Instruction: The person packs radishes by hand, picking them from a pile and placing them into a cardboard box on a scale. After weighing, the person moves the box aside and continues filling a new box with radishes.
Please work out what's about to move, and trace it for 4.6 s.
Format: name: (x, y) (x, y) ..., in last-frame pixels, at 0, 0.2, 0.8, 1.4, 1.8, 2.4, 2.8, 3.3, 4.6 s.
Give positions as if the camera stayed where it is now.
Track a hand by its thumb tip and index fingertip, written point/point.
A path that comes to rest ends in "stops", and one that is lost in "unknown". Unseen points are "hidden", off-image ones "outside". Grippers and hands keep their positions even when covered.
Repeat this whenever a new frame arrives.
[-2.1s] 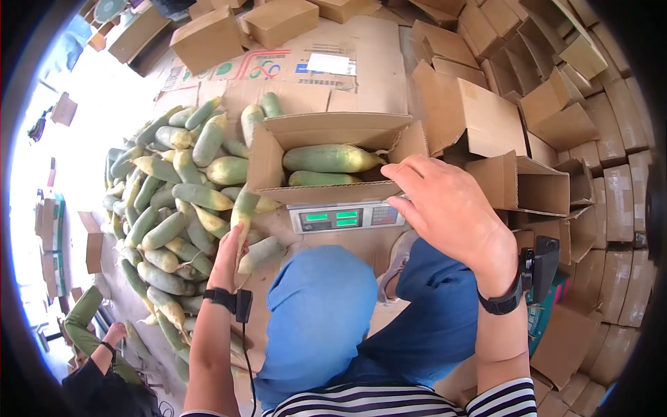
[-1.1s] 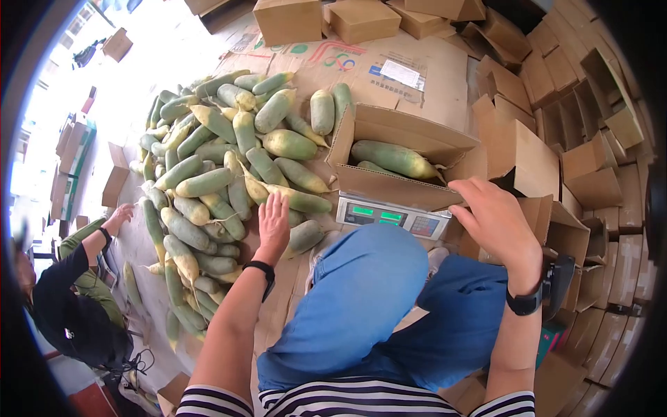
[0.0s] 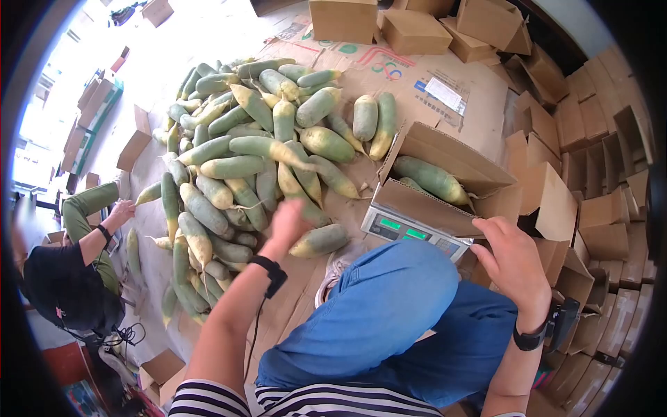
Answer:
open cardboard box: (446, 186) (446, 186) (446, 186) (446, 186) (446, 186) (445, 186) (339, 225) (235, 347) (245, 403)
slender green radish: (266, 148) (275, 131) stops
stubby pale green radish: (319, 241) (326, 238) (293, 234) stops
left hand: (306, 220)/(298, 204) (323, 255)/(320, 231) (306, 261)/(307, 244) (298, 263)/(316, 265) (340, 206)/(341, 219) (396, 162)/(382, 161) (254, 262)/(254, 249) (217, 380)/(218, 376) (194, 357)/(187, 349)

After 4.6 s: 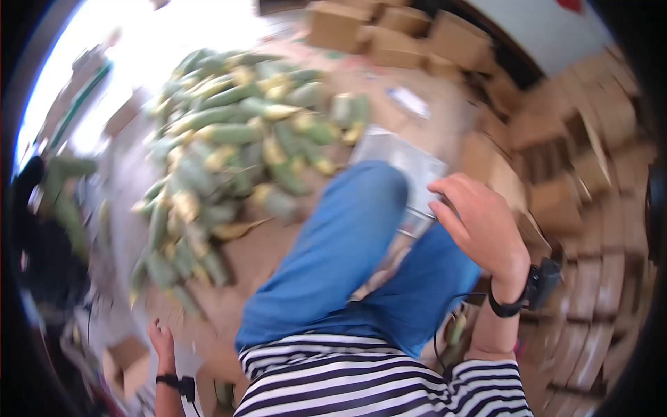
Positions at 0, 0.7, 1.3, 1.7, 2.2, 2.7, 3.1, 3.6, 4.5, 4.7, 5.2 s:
open cardboard box: hidden (516, 242) (505, 174) (421, 154) (422, 160) stops
green radish with long root: (182, 196) (182, 196) (182, 196) (182, 196) (182, 196) (182, 196) (182, 196) (182, 196) (183, 190) (202, 199) (390, 92)
left hand: (166, 330)/(157, 320) (288, 215)/(289, 185) (302, 222)/(309, 194) (300, 229)/(303, 201) (284, 228)/(286, 200) unknown
right hand: (441, 207)/(443, 192) (524, 270)/(536, 257) (537, 202)/(539, 195) (432, 155)/(432, 153) (534, 138)/(534, 116) unknown

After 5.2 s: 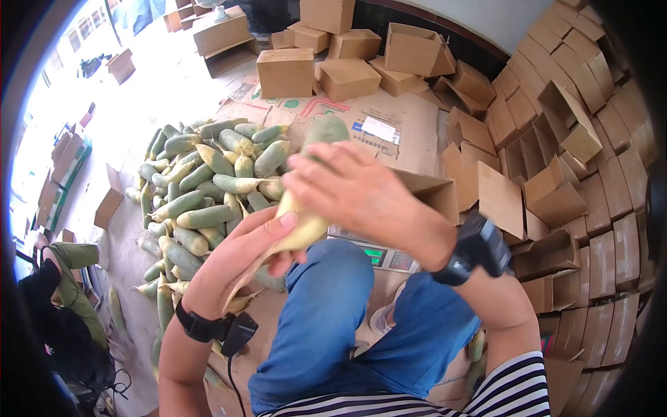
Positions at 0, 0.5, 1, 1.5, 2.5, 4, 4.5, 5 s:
green radish with long root: (313, 182) (385, 196) (380, 211) (340, 205) hidden hidden hidden hidden
large green radish: (180, 257) (180, 257) (180, 257) (183, 258) (254, 206) (383, 199) stops
left hand: (284, 215)/(304, 224) (261, 295)/(263, 298) (263, 285)/(263, 290) (201, 270)/(190, 275) (250, 265)/(241, 232) (327, 293)/(327, 249) (334, 296)/(336, 250) (270, 277)/(262, 269)
right hand: (323, 203)/(292, 177) (393, 212)/(389, 189) (394, 219)/(393, 204) (370, 187)/(365, 168) (319, 209)/(312, 191) (415, 187)/(418, 169) (400, 228)/(400, 213) (390, 237)/(387, 218)

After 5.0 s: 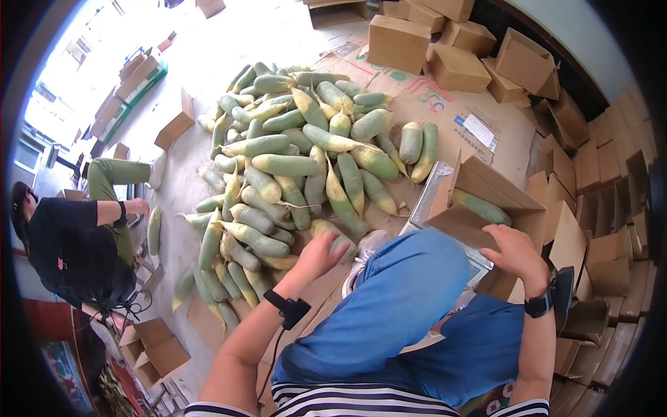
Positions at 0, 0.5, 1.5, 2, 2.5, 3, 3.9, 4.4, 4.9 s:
short green radish: (252, 218) (252, 218) (251, 215) (245, 232) (425, 209) (523, 212) hidden hidden hidden
left hand: (347, 251)/(339, 239) (290, 270)/(283, 265) (268, 232)/(267, 223) (243, 246)/(236, 237) (355, 237)/(359, 205) (435, 303)/(452, 243) (417, 301)/(428, 239) (423, 303)/(437, 239) (323, 307)/(318, 289)
right hand: (485, 252)/(487, 231) (458, 251)/(459, 230) (463, 250)/(463, 230) (465, 245)/(464, 227) (445, 239)/(447, 180) (522, 226)/(528, 202) (495, 248)/(499, 233) stops

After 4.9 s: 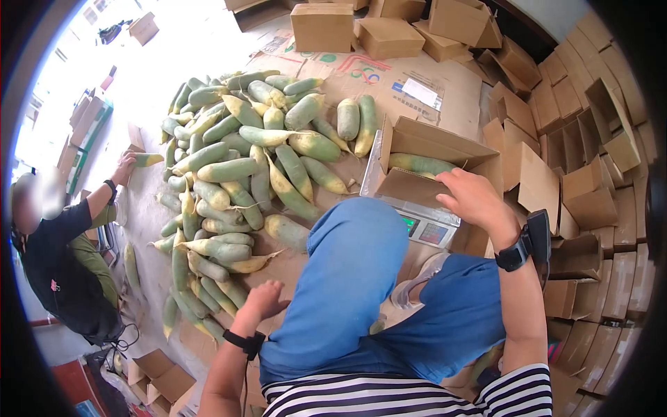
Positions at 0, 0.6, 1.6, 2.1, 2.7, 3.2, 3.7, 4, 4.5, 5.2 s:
small green radish: (213, 328) (213, 328) (213, 328) (213, 328) (213, 328) (216, 330) (222, 322) (201, 294) (231, 148) (248, 147)
left hand: (290, 299)/(282, 283) (292, 302)/(296, 295) (289, 310)/(292, 303) (283, 327)/(281, 318) (277, 338)/(268, 332) (226, 339)/(219, 339) (228, 321)/(234, 328) (207, 299)/(215, 305) (194, 194)/(203, 198) (229, 297)/(228, 304)
right hand: (442, 198)/(442, 181) (446, 199)/(449, 187) (476, 185)/(479, 172) (500, 172)/(514, 155) (489, 176)/(496, 174) (494, 176)/(499, 168) (492, 177)/(495, 165) (494, 175)/(497, 167) (494, 178)/(501, 170) (488, 178)/(496, 170)

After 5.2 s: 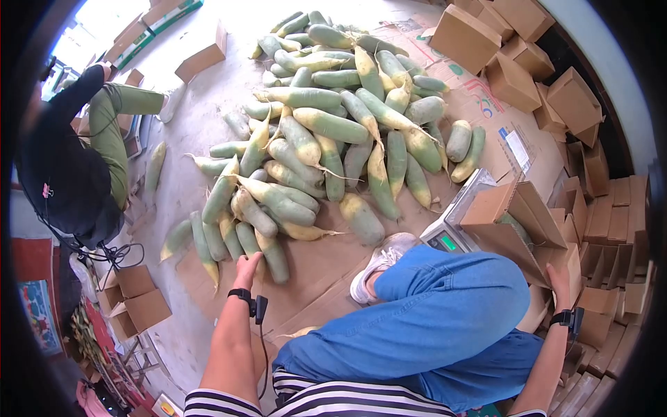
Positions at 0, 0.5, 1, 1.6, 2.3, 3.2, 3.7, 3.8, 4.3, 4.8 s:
open cardboard box: (518, 224) (518, 224) (518, 224) (518, 224) (518, 224) (520, 234) (524, 233) (528, 232) (345, 248) (254, 319)
green radish with yellow tip: (249, 242) (257, 180) (379, 84) stops
green radish with yellow tip: (273, 255) (273, 255) (273, 255) (273, 255) (278, 247) (232, 236) stops
left hand: (259, 253)/(252, 258) (260, 184)/(267, 187) (258, 224)/(250, 229) (265, 200)/(260, 208) (288, 247)/(282, 252) (418, 228)/(403, 225) (509, 202)/(488, 198) (501, 200)/(485, 201) (266, 281)/(265, 284) (205, 326)/(205, 331)
right hand: (549, 264)/(556, 260) (551, 262)/(559, 260) (550, 263)/(557, 259) (549, 265)/(557, 262) (551, 262)/(558, 258) (553, 263)/(554, 273) (554, 265)/(553, 277) (560, 259)/(559, 272) (452, 256)/(460, 256) (303, 326)/(309, 322)

